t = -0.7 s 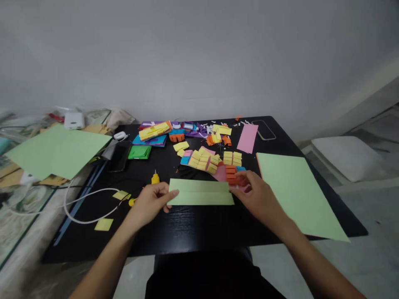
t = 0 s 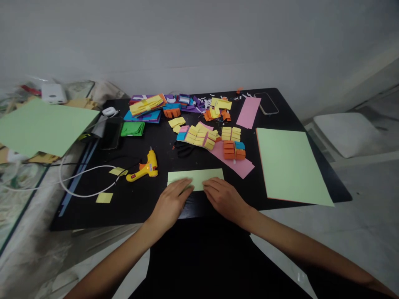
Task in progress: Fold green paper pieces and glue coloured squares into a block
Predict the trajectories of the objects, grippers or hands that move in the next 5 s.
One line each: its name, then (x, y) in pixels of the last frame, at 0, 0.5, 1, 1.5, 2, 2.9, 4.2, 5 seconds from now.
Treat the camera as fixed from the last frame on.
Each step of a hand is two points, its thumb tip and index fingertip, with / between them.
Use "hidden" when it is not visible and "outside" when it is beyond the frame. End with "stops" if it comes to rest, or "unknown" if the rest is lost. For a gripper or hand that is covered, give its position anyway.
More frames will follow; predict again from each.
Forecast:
folded light green paper strip: (196, 179) (196, 179) (195, 179) (195, 181) (195, 180) (197, 180) (189, 220) (179, 217)
left hand: (187, 193)/(195, 188) (187, 196)/(196, 191) (187, 198)/(197, 192) (187, 198)/(196, 193) (199, 198)/(201, 182) (173, 198)/(170, 182) (174, 175)/(182, 170) (196, 184)/(191, 191)
right hand: (205, 190)/(201, 191) (206, 190)/(202, 194) (207, 190)/(202, 191) (221, 188)/(218, 179) (209, 192)/(203, 184) (179, 199)/(177, 186) (198, 190)/(198, 187) (202, 186)/(198, 179)

